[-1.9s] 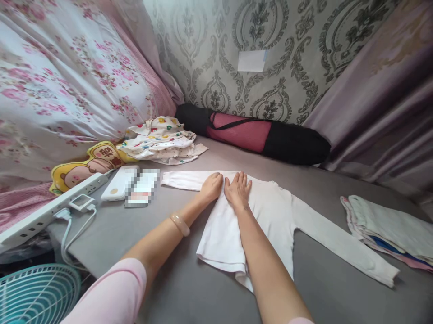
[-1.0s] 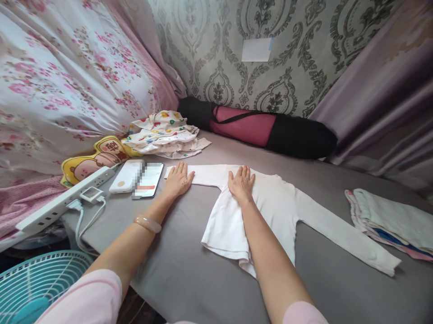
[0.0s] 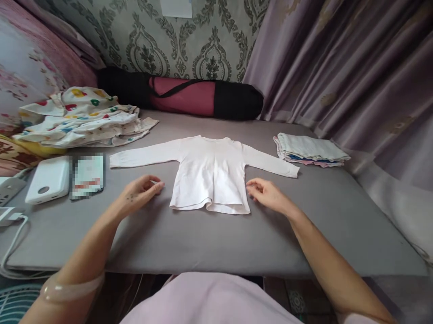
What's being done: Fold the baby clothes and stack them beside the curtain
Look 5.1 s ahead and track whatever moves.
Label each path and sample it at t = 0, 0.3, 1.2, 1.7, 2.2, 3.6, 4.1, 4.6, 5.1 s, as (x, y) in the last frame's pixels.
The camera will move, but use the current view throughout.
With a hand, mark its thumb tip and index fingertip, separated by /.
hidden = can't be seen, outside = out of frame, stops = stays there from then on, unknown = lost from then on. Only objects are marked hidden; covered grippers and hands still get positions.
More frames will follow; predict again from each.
left hand: (163, 185)/(160, 182) (179, 206)/(175, 191) (172, 195)/(175, 188) (161, 202)/(171, 200) (196, 203)/(203, 201) (201, 215)/(213, 210) (170, 163)/(174, 161) (171, 153)/(175, 156) (168, 153)/(173, 154)
right hand: (246, 189)/(245, 187) (247, 209)/(243, 196) (255, 204)/(247, 192) (258, 206)/(248, 207) (250, 202)/(236, 203) (217, 190)/(212, 175) (207, 213)/(211, 216) (176, 200)/(175, 203) (173, 190)/(173, 197)

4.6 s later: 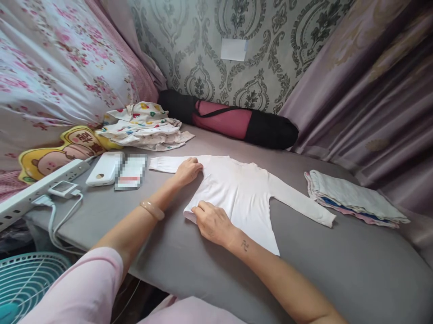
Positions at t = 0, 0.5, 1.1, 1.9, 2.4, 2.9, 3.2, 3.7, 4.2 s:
left hand: (200, 168)/(203, 171) (198, 167)/(201, 168) (197, 165)/(200, 167) (207, 179)/(213, 177) (209, 210)/(213, 194) (213, 204)/(221, 199) (264, 237)/(269, 230) (281, 289)/(281, 248) (284, 308)/(295, 283)
right hand: (197, 216)/(195, 218) (198, 206)/(195, 212) (197, 198)/(198, 182) (215, 211)/(212, 197) (220, 231)/(217, 209) (257, 232)/(246, 233) (279, 198)/(272, 192) (281, 197)/(271, 194) (245, 187)/(248, 178)

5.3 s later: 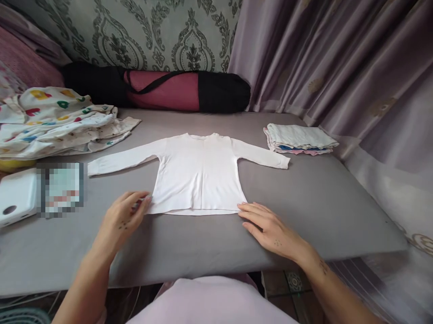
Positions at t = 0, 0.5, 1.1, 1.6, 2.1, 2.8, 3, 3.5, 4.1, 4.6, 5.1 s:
left hand: (151, 199)/(153, 198) (154, 199)/(148, 209) (156, 193)/(149, 203) (156, 191)/(152, 198) (152, 193)/(147, 199) (164, 182)/(164, 183) (193, 181)/(192, 170) (174, 195)/(174, 177) (147, 206)/(154, 193) (202, 168)/(198, 159) (188, 206)/(192, 189)
right hand: (245, 223)/(234, 214) (250, 211)/(235, 208) (229, 197)/(233, 206) (187, 182)/(195, 167) (184, 188)/(188, 171) (189, 199)/(177, 199) (207, 170)/(206, 159) (216, 198)/(210, 182) (252, 227)/(240, 212) (208, 160)/(208, 151) (210, 210)/(203, 192)

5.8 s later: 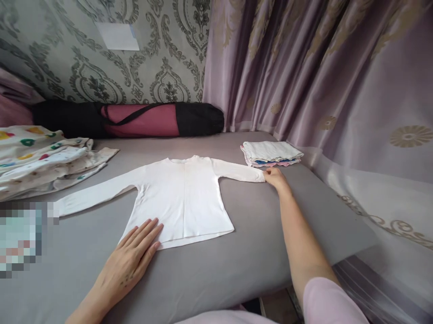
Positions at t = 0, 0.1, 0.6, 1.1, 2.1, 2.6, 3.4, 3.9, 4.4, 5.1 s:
white long-sleeved baby shirt: (181, 197) (181, 198) (181, 197) (186, 200) stops
left hand: (157, 249)/(164, 225) (158, 249)/(164, 225) (158, 241)/(163, 226) (199, 175)/(202, 171) (214, 173)/(213, 162) (209, 170)/(211, 160) (170, 164)/(169, 168) (162, 170)/(159, 167) (171, 170)/(175, 163) (174, 175)/(176, 168)
right hand: (262, 173)/(262, 175) (263, 175)/(262, 177) (258, 161)/(256, 161) (253, 143)/(253, 142) (233, 130)/(234, 132) (206, 134)/(206, 136) (223, 142)/(219, 142) (218, 150)/(214, 150) (191, 162)/(191, 157) (189, 172)/(199, 163)

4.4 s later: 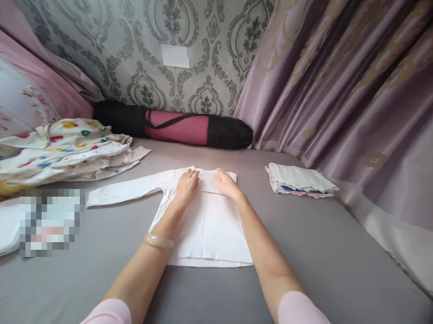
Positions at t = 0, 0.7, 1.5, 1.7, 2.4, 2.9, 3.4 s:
left hand: (197, 179)/(200, 173) (197, 185)/(200, 177) (192, 182)/(193, 175) (192, 184)/(189, 182) (199, 192)/(199, 193) (201, 197)/(200, 195) (201, 201)/(200, 196)
right hand: (217, 176)/(216, 170) (212, 184)/(223, 176) (223, 178)/(231, 172) (224, 178)/(230, 172) (192, 172)/(188, 173) (193, 174)/(190, 174) (193, 173)/(193, 171)

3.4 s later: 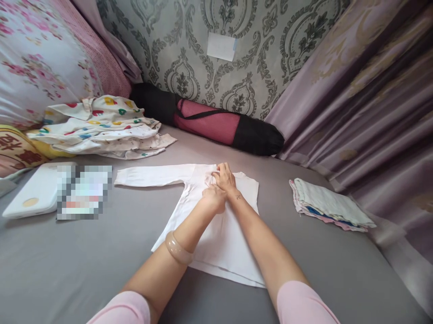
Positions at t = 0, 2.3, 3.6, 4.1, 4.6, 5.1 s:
white long-sleeved baby shirt: (218, 219) (214, 213) (216, 215) (227, 221) (224, 220) (223, 217)
left hand: (221, 205)/(220, 198) (148, 177)/(146, 182) (135, 162)/(130, 161) (184, 128)/(179, 122) (217, 157)/(213, 156) (185, 139)/(183, 137)
right hand: (215, 172)/(215, 170) (200, 182)/(207, 172) (197, 181)/(198, 173) (197, 179)/(200, 170) unknown

